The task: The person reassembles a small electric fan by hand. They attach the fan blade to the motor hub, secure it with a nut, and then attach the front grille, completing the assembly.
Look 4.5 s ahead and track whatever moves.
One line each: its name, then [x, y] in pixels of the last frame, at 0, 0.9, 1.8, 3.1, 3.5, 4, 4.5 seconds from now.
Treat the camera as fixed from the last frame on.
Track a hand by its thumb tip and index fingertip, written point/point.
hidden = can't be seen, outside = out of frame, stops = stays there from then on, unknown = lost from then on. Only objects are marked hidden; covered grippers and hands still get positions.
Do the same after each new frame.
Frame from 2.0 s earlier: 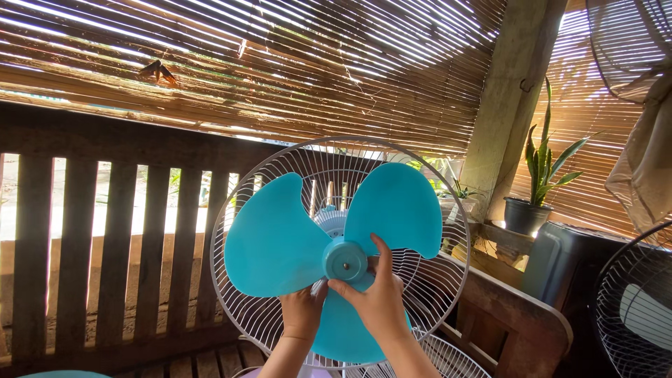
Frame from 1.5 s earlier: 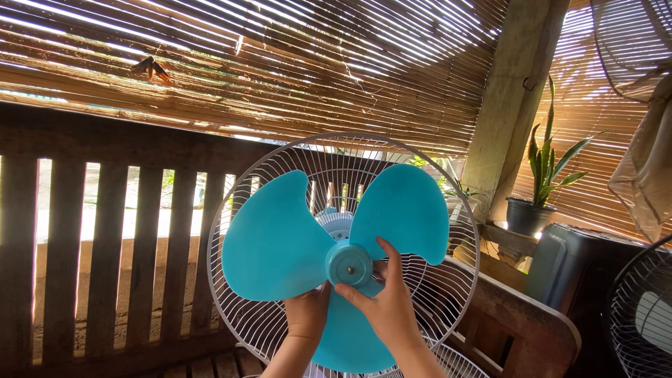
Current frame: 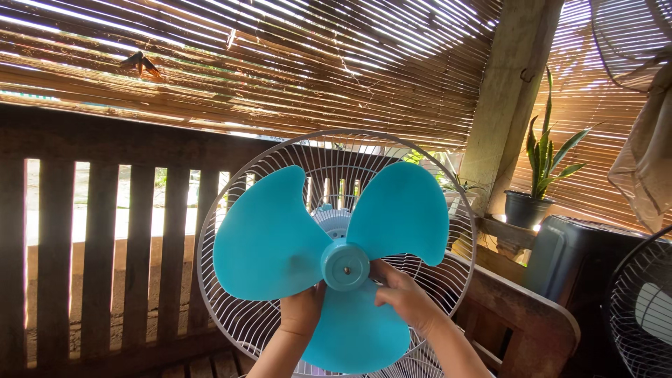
left hand: [326, 275]/[321, 268] [325, 274]/[318, 263] [316, 288]/[310, 273] [296, 346]/[312, 359] [295, 338]/[309, 352] [297, 334]/[310, 347] [297, 337]/[307, 352]
right hand: [378, 297]/[357, 261] [370, 286]/[356, 274] [399, 286]/[393, 269] [341, 301]/[362, 264] [348, 277]/[355, 269] [351, 278]/[353, 262] [352, 278]/[354, 268]

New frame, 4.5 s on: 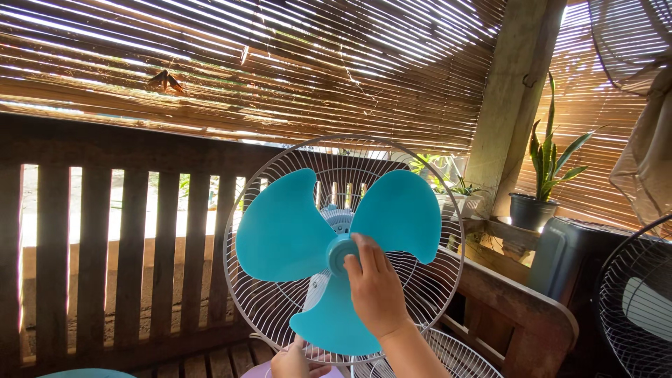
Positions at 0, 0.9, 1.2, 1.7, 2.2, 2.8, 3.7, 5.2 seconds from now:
left hand: [303, 327]/[313, 342] [299, 340]/[303, 334] [307, 344]/[303, 340] [314, 328]/[307, 328] [324, 335]/[310, 324] [354, 286]/[329, 247] [353, 276]/[326, 245] [348, 276]/[325, 246]
right hand: [351, 268]/[353, 259] [343, 262]/[354, 261] [364, 278]/[370, 270] unknown

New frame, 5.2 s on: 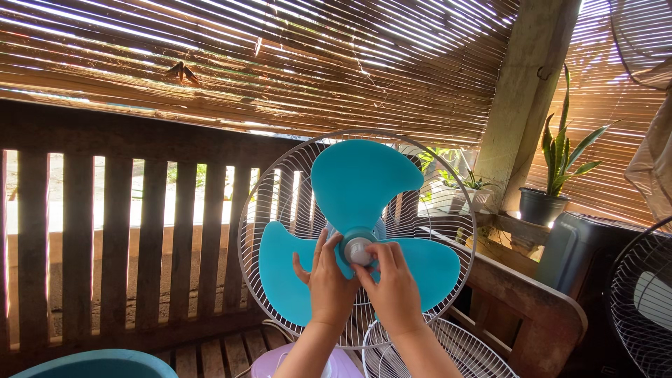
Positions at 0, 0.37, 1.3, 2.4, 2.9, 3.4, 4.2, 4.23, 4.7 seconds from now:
right hand: [355, 268]/[368, 248] [354, 267]/[358, 244] [349, 266]/[364, 242] [353, 266]/[360, 238] [353, 269]/[356, 244] [354, 265]/[355, 240] [349, 262]/[362, 241] [350, 261]/[358, 242] [354, 261]/[353, 246]

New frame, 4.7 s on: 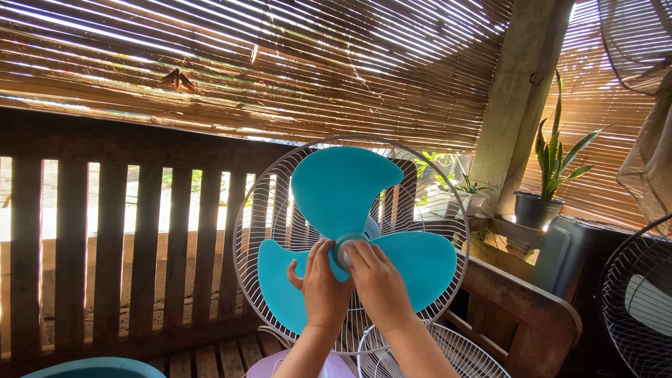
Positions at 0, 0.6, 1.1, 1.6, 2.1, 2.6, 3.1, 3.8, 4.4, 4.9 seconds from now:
white front fan grille: [443, 363] [443, 363] [443, 363] [443, 363] [443, 363] [443, 363] outside outside outside [359, 302]
left hand: [356, 266]/[333, 242] [347, 265]/[335, 244] [359, 266]/[334, 244] [360, 269]/[336, 243] [368, 338]/[333, 300] outside outside outside outside [263, 279]/[213, 258]
right hand: [349, 266]/[347, 251] [346, 267]/[354, 252] [355, 270]/[347, 256] [356, 270]/[345, 255] [387, 368]/[394, 342] outside outside outside outside/[521, 363] [469, 282]/[483, 275]

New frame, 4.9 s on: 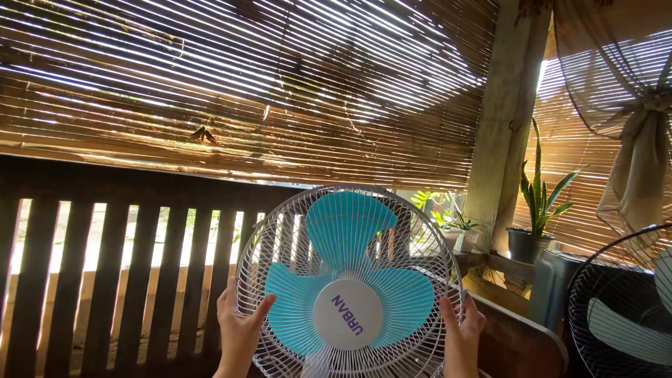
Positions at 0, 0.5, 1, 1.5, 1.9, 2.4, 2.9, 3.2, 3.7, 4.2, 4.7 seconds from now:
left hand: [273, 297]/[233, 280] [279, 289]/[238, 276] [279, 294]/[239, 281] [283, 296]/[242, 283] [286, 298]/[243, 280] [284, 296]/[241, 280] [287, 298]/[240, 284] [287, 299]/[241, 293] [287, 298]/[241, 290] [289, 300]/[242, 294] [289, 301]/[241, 296]
right hand: [445, 299]/[461, 295] [441, 285]/[456, 285] [437, 282]/[455, 274] [441, 281]/[459, 272] [445, 285]/[458, 276] [442, 282]/[460, 270] [457, 281]/[457, 270] [459, 270]/[453, 277] [462, 305]/[456, 305] [383, 374]/[377, 367] [385, 371]/[380, 367]

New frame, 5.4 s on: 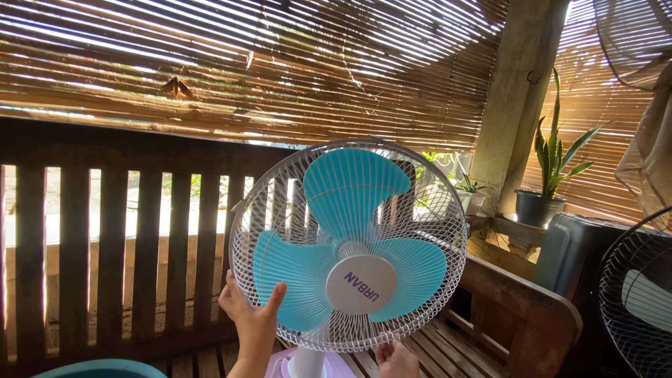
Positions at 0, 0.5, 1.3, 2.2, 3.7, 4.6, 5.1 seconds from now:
white front fan grille: [360, 277] [358, 284] [353, 287] [356, 288] [359, 288] [347, 288] [339, 291]
left hand: [284, 283]/[229, 273] [280, 281]/[232, 265] [311, 334]/[269, 316] [311, 332]/[276, 320] [310, 330]/[270, 316] [284, 317]/[255, 312] [251, 255]/[212, 242]
right hand: [395, 335]/[389, 333] [406, 337]/[388, 333] [422, 327]/[408, 322] [436, 320]/[400, 331] [427, 327]/[411, 320] [476, 260]/[468, 247] [473, 247]/[465, 242]

